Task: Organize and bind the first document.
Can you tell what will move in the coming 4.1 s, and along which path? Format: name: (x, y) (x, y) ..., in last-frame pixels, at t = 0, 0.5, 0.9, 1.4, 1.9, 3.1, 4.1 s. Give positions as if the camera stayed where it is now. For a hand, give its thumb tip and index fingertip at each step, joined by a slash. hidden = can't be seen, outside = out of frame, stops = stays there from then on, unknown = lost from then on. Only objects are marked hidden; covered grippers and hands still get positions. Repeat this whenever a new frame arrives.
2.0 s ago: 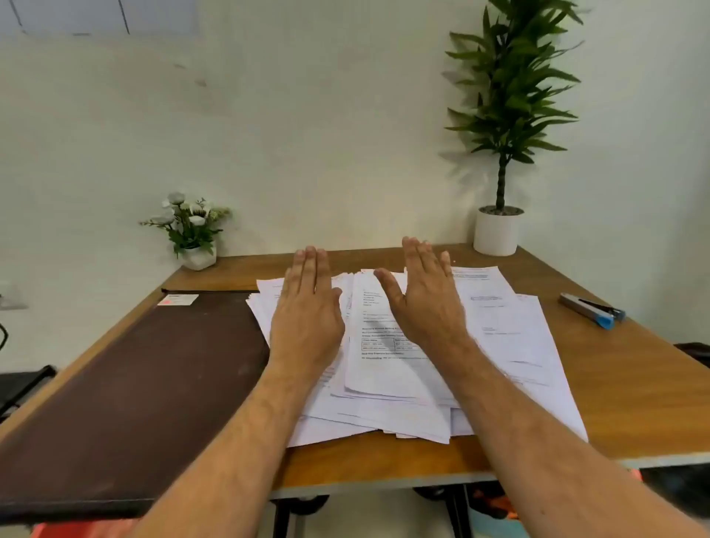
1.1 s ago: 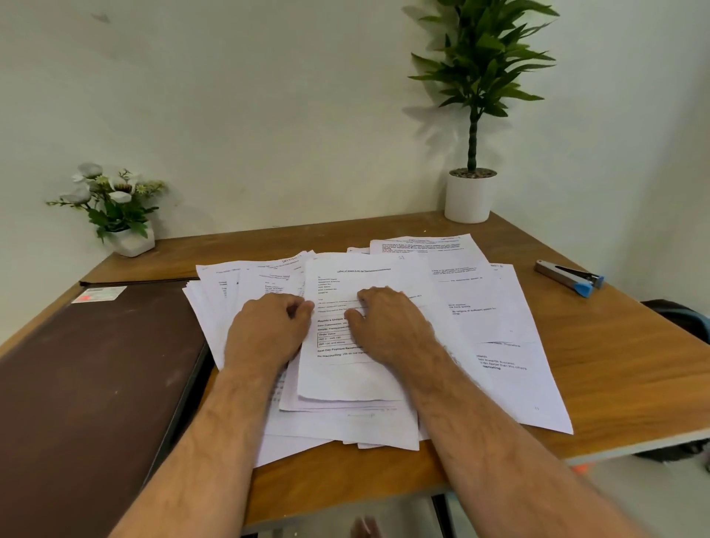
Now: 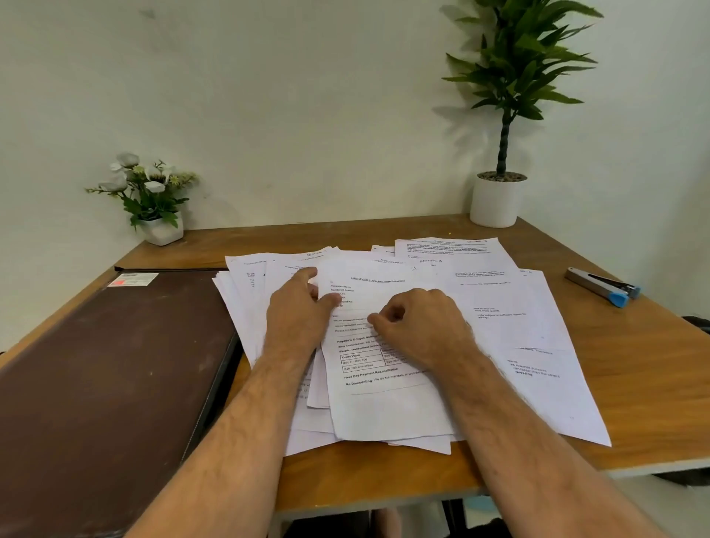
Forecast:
left hand: (337, 290)/(313, 267) (329, 292)/(323, 283) (316, 302)/(328, 284) (288, 297)/(270, 264) (260, 278)/(237, 277) (256, 249)/(260, 248) (270, 253)/(272, 268)
right hand: (372, 313)/(384, 318) (386, 315)/(383, 317) (393, 316)/(384, 319) (377, 315)/(380, 318) (379, 313)/(379, 318) (357, 321)/(364, 317) (364, 320)/(364, 318)

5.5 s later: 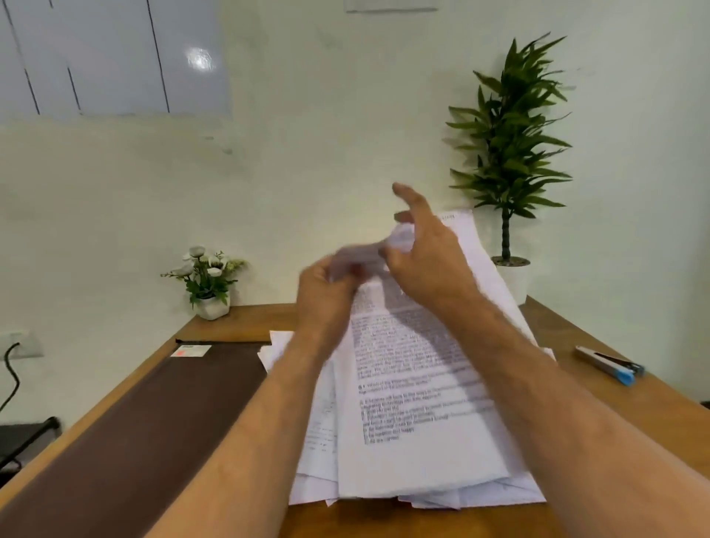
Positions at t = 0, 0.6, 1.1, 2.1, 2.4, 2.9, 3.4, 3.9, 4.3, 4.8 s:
bunch of printed question sheets: (422, 361) (415, 452) (407, 456) (409, 450) (412, 453) (408, 455) (410, 447) (408, 445) (408, 439) (408, 447)
left hand: (363, 266)/(371, 263) (356, 340)/(358, 339) (360, 361)/(331, 337) (353, 365)/(365, 368) (332, 337)/(348, 345) (384, 358)/(352, 340) (357, 332)/(355, 338) (360, 338)/(357, 332) (372, 346)/(373, 342) (356, 353)/(343, 345)
right hand: (387, 246)/(397, 184) (402, 369)/(395, 369) (387, 383)/(377, 371) (395, 384)/(396, 383) (398, 387)/(404, 384) (396, 379)/(396, 377) (400, 367)/(401, 366) (406, 389)/(406, 389) (401, 378)/(402, 380) (407, 391)/(410, 392)

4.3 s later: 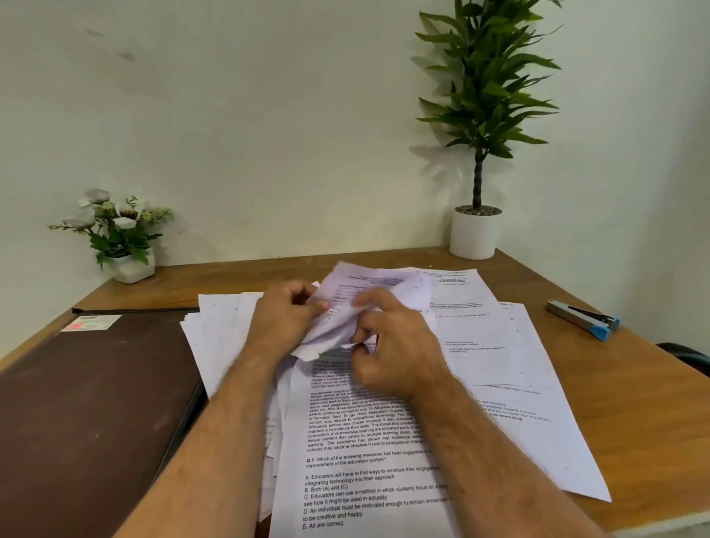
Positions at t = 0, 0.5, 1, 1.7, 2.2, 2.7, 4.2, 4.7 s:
bunch of printed question sheets: (366, 416) (367, 423) (367, 417) (368, 423) (368, 414) (369, 410) (378, 405) (377, 412)
left hand: (324, 308)/(325, 304) (307, 317)/(292, 308) (304, 295)/(296, 302) (289, 304)/(271, 284) (315, 328)/(318, 321) (287, 266)/(294, 297) (234, 316)/(210, 289) (237, 291)/(246, 300)
right hand: (358, 346)/(359, 348) (365, 361)/(369, 362) (357, 349)/(356, 351) (359, 359)/(357, 359) (356, 345)/(355, 344) (357, 330)/(354, 332) (359, 340)/(356, 343) (346, 350)/(344, 351)

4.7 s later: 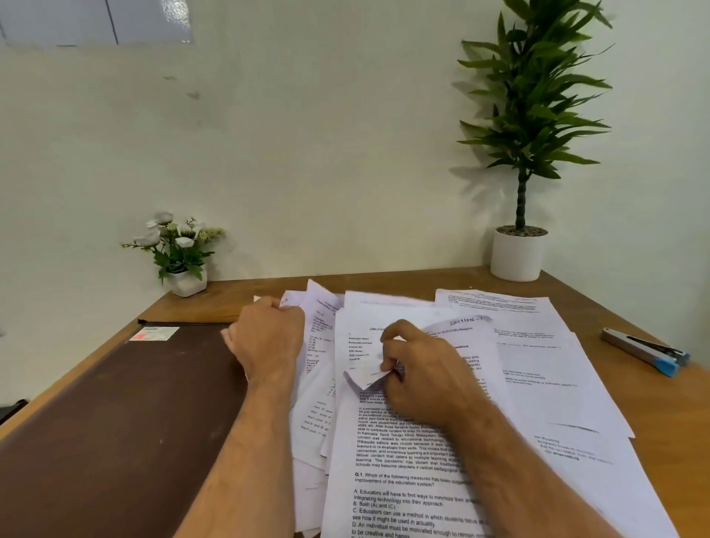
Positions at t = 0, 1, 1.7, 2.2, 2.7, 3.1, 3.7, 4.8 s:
bunch of printed question sheets: (419, 438) (419, 431) (422, 425) (424, 339) (427, 277) (457, 437) (450, 448) (458, 470)
left hand: (283, 309)/(292, 318) (315, 299)/(314, 306) (294, 275)/(304, 286) (268, 146)/(272, 169) (257, 62)/(284, 73) (352, 331)/(372, 341) (347, 326)/(358, 322) (395, 338)/(406, 359)
right hand: (388, 373)/(386, 373) (380, 345)/(374, 346) (384, 335)/(379, 331) (388, 232)/(379, 221) (356, 13)/(364, 14) (387, 339)/(386, 339) (377, 343)/(384, 337) (411, 342)/(406, 342)

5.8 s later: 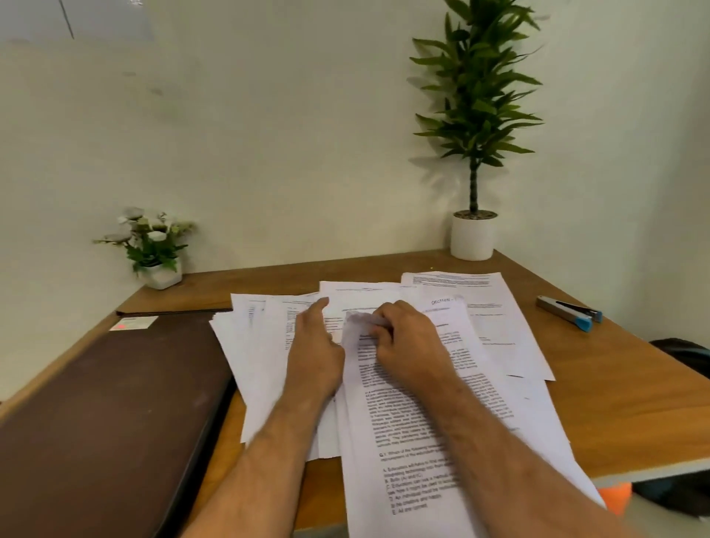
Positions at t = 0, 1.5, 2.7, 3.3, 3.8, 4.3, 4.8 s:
bunch of printed question sheets: (427, 413) (431, 390) (418, 381) (413, 379) (394, 345) (364, 193) (426, 402)
left hand: (342, 329)/(324, 296) (309, 331)/(311, 335) (286, 287)/(287, 306) (304, 289)/(299, 291) (275, 215)/(272, 201) (223, 53)/(254, 80) (345, 304)/(363, 304)
right hand: (374, 322)/(371, 320) (341, 334)/(325, 313) (350, 315)/(339, 268) (344, 306)/(336, 298) (356, 265)/(345, 256) (319, 58)/(306, 41) (375, 296)/(380, 298)

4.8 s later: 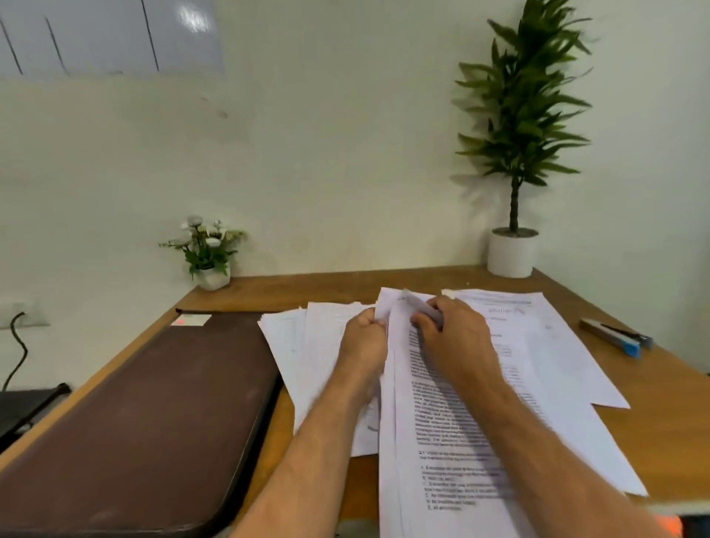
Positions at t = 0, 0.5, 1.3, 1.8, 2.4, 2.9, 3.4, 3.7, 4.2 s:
bunch of printed question sheets: (466, 416) (471, 431) (468, 430) (465, 435) (465, 443) (455, 420) stops
left hand: (389, 316)/(406, 316) (400, 333)/(402, 319) (389, 325)/(409, 321) (373, 332)/(382, 314) (354, 327)/(356, 332) (319, 328)/(308, 319) (402, 327)/(371, 303) (428, 342)/(428, 341) (350, 335)/(343, 315)
right hand: (418, 310)/(422, 312) (425, 338)/(424, 326) (435, 347)/(435, 309) (434, 351)/(430, 342) (424, 349)/(422, 352) (425, 348)/(409, 342) (424, 344)/(427, 333) (434, 339)/(439, 332) (422, 343)/(419, 333)

